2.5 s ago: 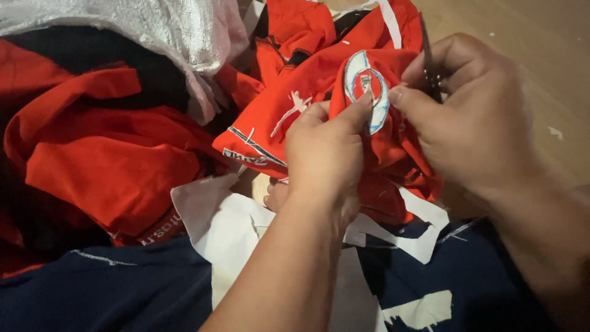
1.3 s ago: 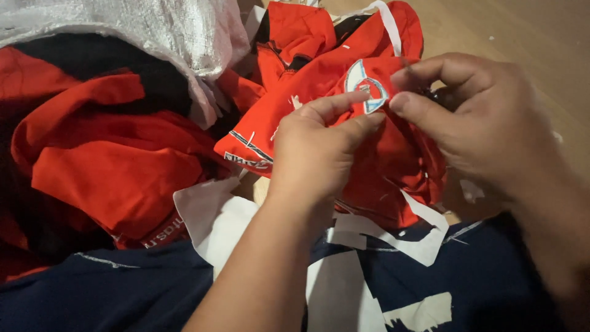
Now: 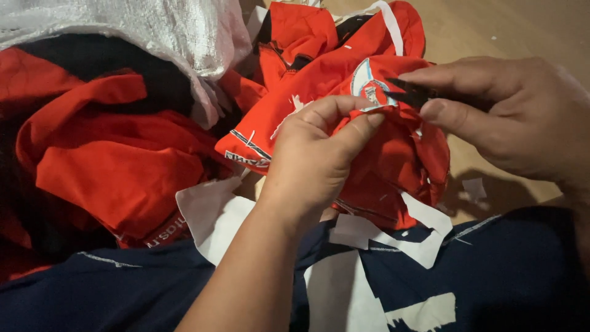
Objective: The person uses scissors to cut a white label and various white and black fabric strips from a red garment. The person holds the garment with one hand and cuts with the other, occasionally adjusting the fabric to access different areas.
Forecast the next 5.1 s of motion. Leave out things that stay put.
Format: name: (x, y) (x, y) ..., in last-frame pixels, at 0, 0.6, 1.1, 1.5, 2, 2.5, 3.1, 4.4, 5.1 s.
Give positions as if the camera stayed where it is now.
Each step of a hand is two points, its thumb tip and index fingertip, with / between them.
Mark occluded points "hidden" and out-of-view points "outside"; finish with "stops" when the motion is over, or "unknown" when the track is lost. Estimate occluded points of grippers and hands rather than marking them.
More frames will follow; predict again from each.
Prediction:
black thread-snip scissors: (426, 95) (430, 110) (428, 112) (428, 112) (427, 112) (430, 111) (433, 104) (526, 97) (512, 107)
left hand: (379, 115)/(378, 111) (387, 121)/(395, 120) (389, 125)/(396, 121) (392, 124)/(395, 124) (389, 116)/(390, 128) (395, 116)/(398, 123) (387, 109)/(391, 115) (451, 89)/(399, 57) (445, 87)/(376, 91)
right hand: (424, 109)/(404, 79) (416, 121)/(411, 102) (419, 118)/(417, 107) (417, 116)/(416, 111) (420, 116)/(418, 105) (421, 113)/(421, 105) (426, 105)/(428, 90) (515, 111)/(525, 90) (502, 122)/(504, 91)

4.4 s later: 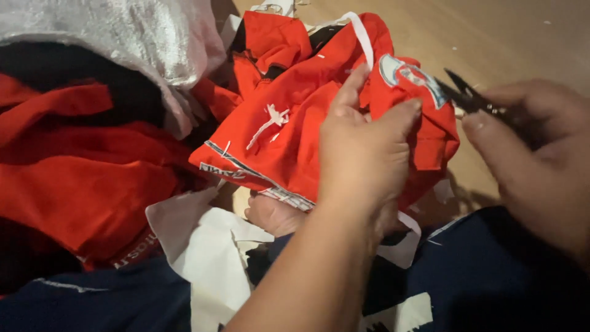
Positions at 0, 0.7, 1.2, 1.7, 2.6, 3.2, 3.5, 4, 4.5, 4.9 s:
black thread-snip scissors: (481, 104) (469, 113) (469, 114) (471, 111) (473, 112) (482, 109) (482, 110) (484, 111) stops
left hand: (413, 98)/(367, 67) (409, 96)/(347, 99) (407, 96)/(351, 96) (409, 93)/(355, 92) (420, 95)/(369, 92) (428, 94)/(379, 92) (426, 95)/(379, 93) (424, 92)/(378, 90) (434, 98)/(385, 87) (436, 93)/(387, 85)
right hand: (472, 117)/(480, 98) (462, 128)/(461, 99) (464, 123)/(457, 100) (466, 122)/(463, 99) (469, 119)/(464, 102) (477, 117)/(468, 97) (475, 117)/(461, 97) (479, 117)/(472, 105) (473, 116)/(463, 103) (479, 115)/(470, 107)

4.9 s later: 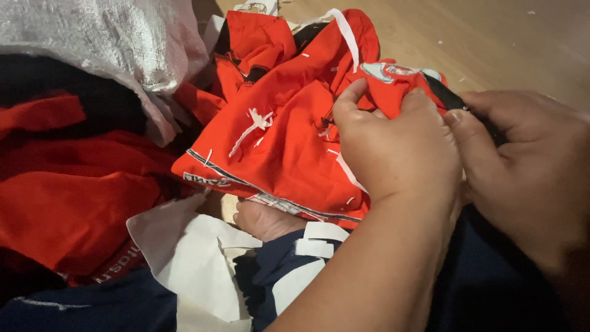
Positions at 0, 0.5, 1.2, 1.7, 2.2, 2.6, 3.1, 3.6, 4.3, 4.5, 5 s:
red garment with black trim and embroidered badges: (306, 113) (300, 116) (288, 129) (299, 122) (317, 127) (313, 134) (328, 136) (333, 137) (362, 126) (368, 135) (377, 148)
black thread-snip scissors: (463, 108) (431, 68) (403, 114) (383, 116) (405, 90) (339, 100) (363, 105) (398, 99) (465, 86) (479, 67) (404, 127)
left hand: (411, 90)/(365, 83) (346, 83)/(336, 74) (351, 134)/(340, 181) (316, 111)/(300, 161) (367, 183)/(364, 180) (401, 246)/(397, 238) (300, 133)/(250, 114) (383, 184)/(383, 184) (403, 213)/(400, 203) (442, 272)/(439, 249) (340, 148)/(345, 157)
right hand: (457, 111)/(448, 102) (398, 97)/(423, 117) (370, 139)/(373, 140) (359, 146)/(358, 133) (385, 102)/(396, 116) (320, 111)/(337, 107) (345, 121)/(354, 121) (347, 103)/(355, 111) (478, 74)/(437, 150) (408, 87)/(412, 114) (386, 163)/(398, 140)

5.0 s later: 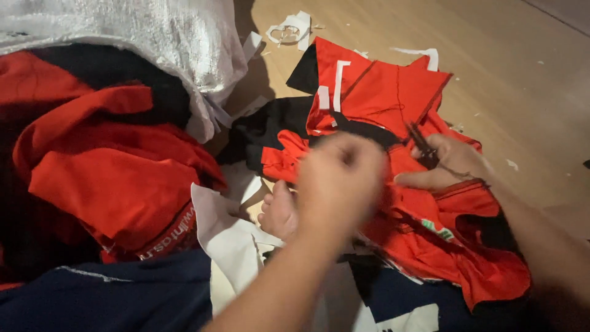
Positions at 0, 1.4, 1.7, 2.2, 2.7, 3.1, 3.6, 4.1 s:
red garment with black trim and embroidered badges: (396, 166) (350, 184) (352, 183) (370, 184) (384, 186) stops
black thread-snip scissors: (424, 149) (333, 98) (330, 102) (356, 107) (370, 123) (367, 130) (381, 118) (368, 120)
left hand: (380, 158)/(381, 166) (265, 112)/(269, 97) (286, 129)/(285, 108) (341, 143)/(340, 146) (341, 125)/(348, 130) (351, 132)/(356, 136) (347, 126)/(352, 129) (288, 114)/(289, 109)
right hand: (405, 181)/(416, 161) (319, 125)/(306, 109) (312, 128)/(307, 121) (335, 125)/(344, 132) (390, 140)/(373, 127) (381, 137)/(366, 137) (386, 121)/(373, 131) (343, 149)/(344, 133)

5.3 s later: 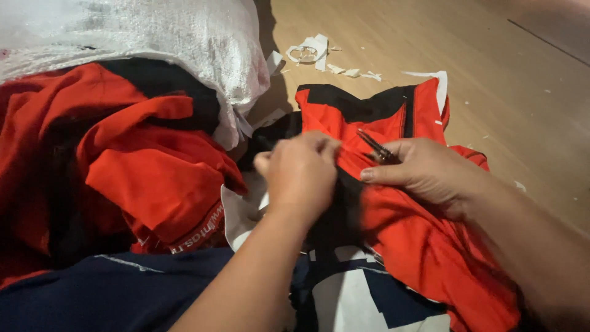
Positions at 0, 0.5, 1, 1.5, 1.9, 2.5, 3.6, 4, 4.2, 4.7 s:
red garment with black trim and embroidered badges: (401, 194) (384, 192) (386, 194) (374, 196) (368, 200) (367, 194) (369, 199) (370, 195) (367, 189) (362, 175)
black thread-snip scissors: (380, 150) (453, 130) (500, 108) (371, 148) (342, 129) (344, 136) (348, 159) (345, 158) (334, 164) (383, 141)
left hand: (329, 145)/(331, 150) (273, 122)/(274, 118) (378, 142)/(399, 148) (261, 71)/(275, 64) (271, 53)/(281, 59) (253, 65)/(266, 73) (296, 168)/(297, 186) (274, 154)/(270, 171) (282, 151)/(287, 167) (306, 138)/(314, 146)
right hand: (359, 182)/(360, 171) (431, 135)/(429, 148) (465, 102)/(464, 106) (345, 165)/(342, 154) (346, 135)/(334, 136) (310, 156)/(310, 141) (329, 173)/(324, 164) (322, 165)/(321, 163) (319, 175)/(319, 165) (377, 132)/(361, 152)

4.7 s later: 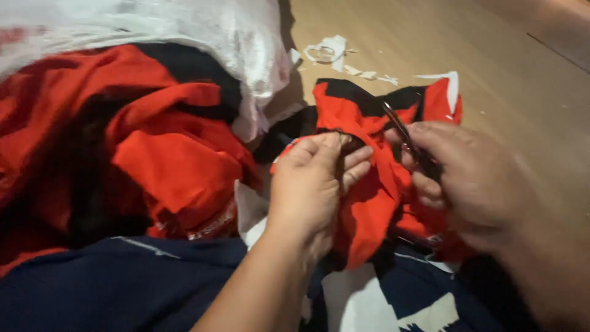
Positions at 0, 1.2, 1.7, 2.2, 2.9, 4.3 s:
red garment with black trim and embroidered badges: (387, 175) (383, 172) (384, 170) (385, 170) (387, 173) (402, 185)
black thread-snip scissors: (410, 143) (378, 151) (381, 150) (380, 152) (381, 147) (414, 214)
left hand: (333, 135)/(340, 144) (339, 132)/(348, 149) (344, 131)/(351, 148) (344, 135)/(352, 150) (336, 139)/(348, 154) (308, 128)/(306, 149)
right hand: (404, 133)/(387, 152) (373, 140)/(366, 161) (375, 140)/(373, 158) (379, 143)/(379, 159) (380, 136)/(377, 157) (404, 248)/(407, 240)

